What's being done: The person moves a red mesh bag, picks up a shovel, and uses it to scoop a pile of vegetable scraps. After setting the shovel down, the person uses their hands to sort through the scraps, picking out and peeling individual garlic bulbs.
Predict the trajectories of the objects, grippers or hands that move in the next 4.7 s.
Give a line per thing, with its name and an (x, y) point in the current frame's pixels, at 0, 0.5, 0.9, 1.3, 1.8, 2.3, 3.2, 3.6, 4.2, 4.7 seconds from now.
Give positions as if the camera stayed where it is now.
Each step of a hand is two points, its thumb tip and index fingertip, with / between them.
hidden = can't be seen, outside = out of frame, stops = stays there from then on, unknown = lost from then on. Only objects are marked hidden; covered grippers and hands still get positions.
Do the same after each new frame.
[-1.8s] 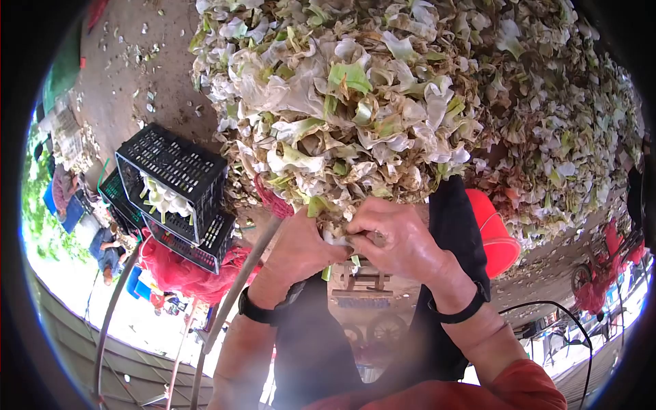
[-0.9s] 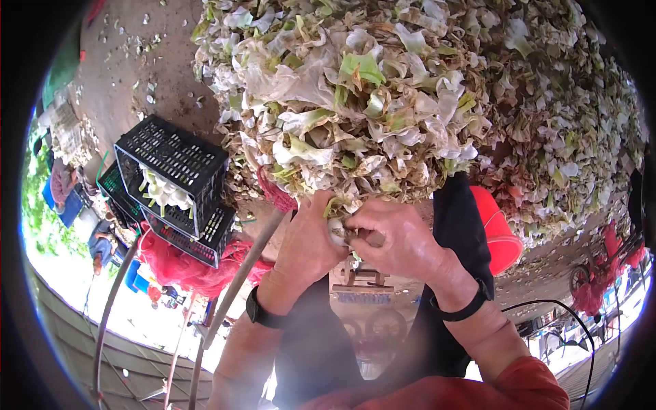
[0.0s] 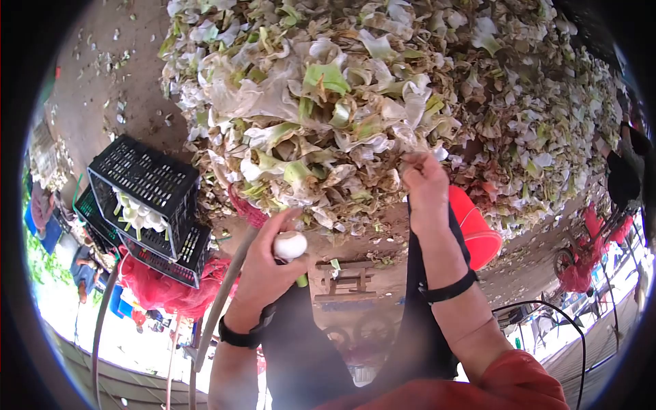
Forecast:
white garlic bulb with short stem: (290, 245) (295, 250) (303, 245) (292, 261) (290, 255) (291, 256) (277, 252) (277, 254) (283, 257) (271, 259)
large garlic bulb with green stalk: hidden (376, 189) (327, 223) (315, 237) (321, 237) (320, 238) (301, 230) (318, 241) stops
left hand: (305, 258)/(294, 211) (315, 258)/(310, 241) (336, 243)/(309, 208) (320, 252)/(301, 226) (322, 258)/(308, 223) (322, 259)/(305, 219) (305, 236)/(289, 218) (303, 237)/(286, 221) (308, 238)/(302, 230) (299, 245)/(293, 231)
right hand: (401, 175)/(401, 159) (389, 187)/(395, 155) (345, 208)/(334, 192) (331, 229)/(331, 221) (346, 224)/(347, 223) (336, 225)/(328, 211) (333, 232)/(328, 217) (343, 227)/(333, 215) (345, 227)/(335, 214) (339, 219)/(330, 202)

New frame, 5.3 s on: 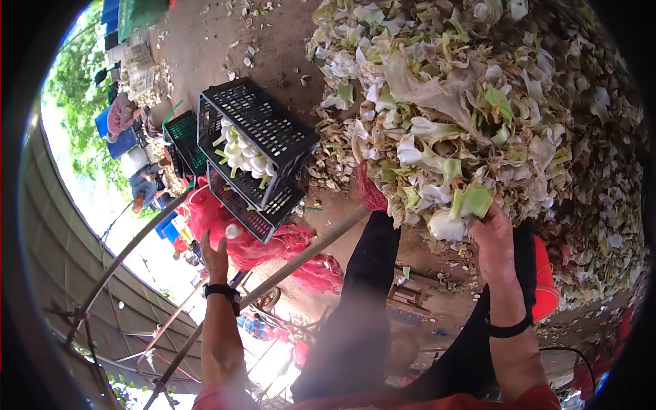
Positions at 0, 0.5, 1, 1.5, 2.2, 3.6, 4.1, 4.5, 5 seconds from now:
large garlic bulb with green stalk: (447, 224) (435, 225) (456, 224) (457, 256) (435, 238) (403, 221) (431, 222) (409, 218) (286, 221)
left hand: (225, 238)/(214, 228) (459, 227)/(440, 205) (450, 233)/(443, 201) (459, 278)/(450, 231) (439, 260)/(430, 218) (393, 208)/(402, 199) (408, 201)/(414, 193) (397, 203)/(409, 196) (272, 226)/(278, 215)
right hand: (468, 219)/(468, 195) (456, 230)/(459, 222) (487, 221)/(479, 202) (478, 212)/(479, 198) (460, 249)/(460, 228) (463, 288)/(459, 277) (426, 245)/(432, 227) (439, 270)/(437, 279) (428, 242)/(432, 213)

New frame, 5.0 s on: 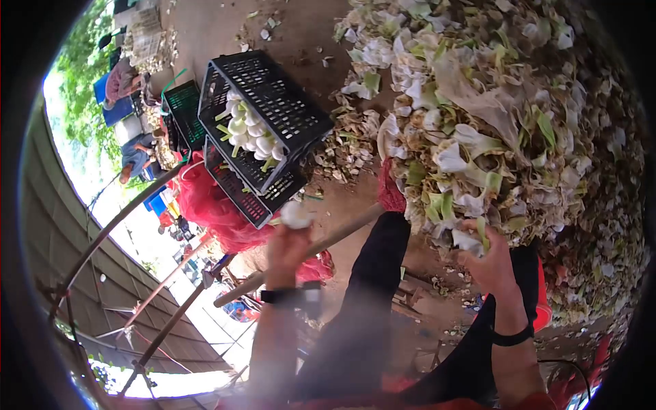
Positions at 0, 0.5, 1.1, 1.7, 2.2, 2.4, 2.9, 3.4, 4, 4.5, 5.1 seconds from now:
bunch of garlic husks: hidden hidden (604, 81) (584, 68) (583, 71) (575, 100) (552, 186) (487, 182) (478, 186) (477, 191) (462, 187)
left hand: (279, 217)/(288, 206) (291, 187)/(290, 178) (537, 34)/(512, 0) outside (563, 56)/(553, 35) (559, 84)/(560, 72) (543, 220)/(554, 177) (477, 188)/(480, 156) (436, 228)/(419, 181) (466, 199)/(477, 165) (422, 173)/(414, 148)
right hand: (457, 256)/(463, 227) (477, 247)/(478, 214) (621, 191)/(623, 191) unknown

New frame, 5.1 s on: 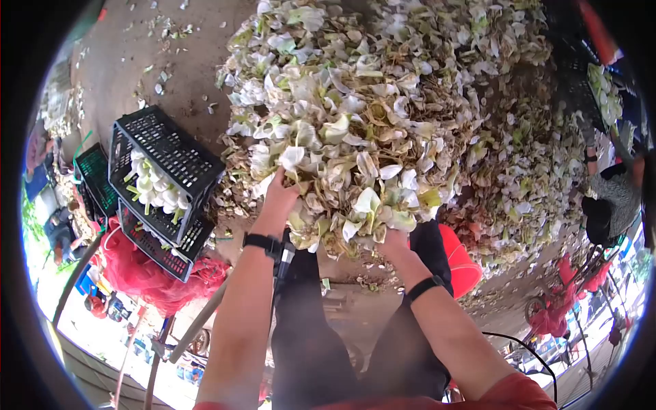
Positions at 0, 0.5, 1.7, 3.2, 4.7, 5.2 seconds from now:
small garlic bulb with green stalk: hidden hidden hidden (370, 210) (392, 241) (393, 234)
left hand: (301, 187)/(291, 169) (332, 204)/(315, 180) (305, 247)/(284, 224) (314, 235)/(300, 211) (397, 259)/(388, 233) (375, 243)/(381, 214)
right hand: (368, 237)/(375, 219) (401, 256)/(409, 227) (342, 195)/(329, 182) (368, 225)/(369, 197) (409, 244)/(407, 240) (413, 237)/(406, 223)

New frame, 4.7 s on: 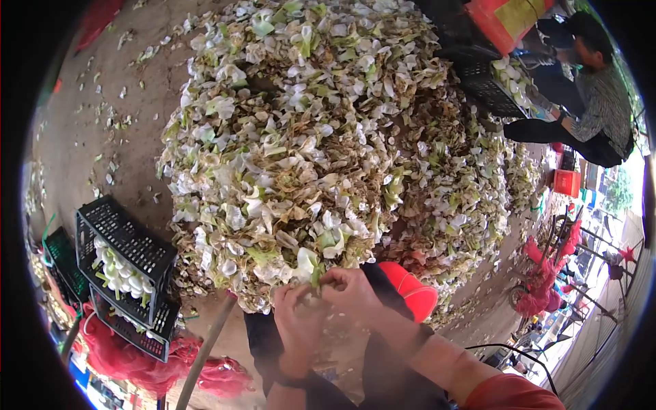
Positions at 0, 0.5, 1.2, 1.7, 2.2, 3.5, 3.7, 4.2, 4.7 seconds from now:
small garlic bulb with green stalk: (311, 290) (305, 285) (295, 291) (298, 298) (300, 308) (136, 352) (132, 333) hidden hidden
left hand: (320, 304)/(305, 285) (291, 295)/(294, 271) (290, 300)/(290, 277) (295, 308)/(296, 285) (294, 312)/(302, 295) (143, 358)/(137, 352) (140, 342)/(132, 336) (204, 376)/(194, 365) outside
right hand: (324, 290)/(323, 287) (320, 284)/(312, 274) (318, 279)/(313, 276) (327, 295)/(310, 284) (318, 305)/(317, 298) (300, 293)/(290, 285) (311, 276)/(306, 269) (308, 311)/(300, 304) (231, 314)/(233, 312)

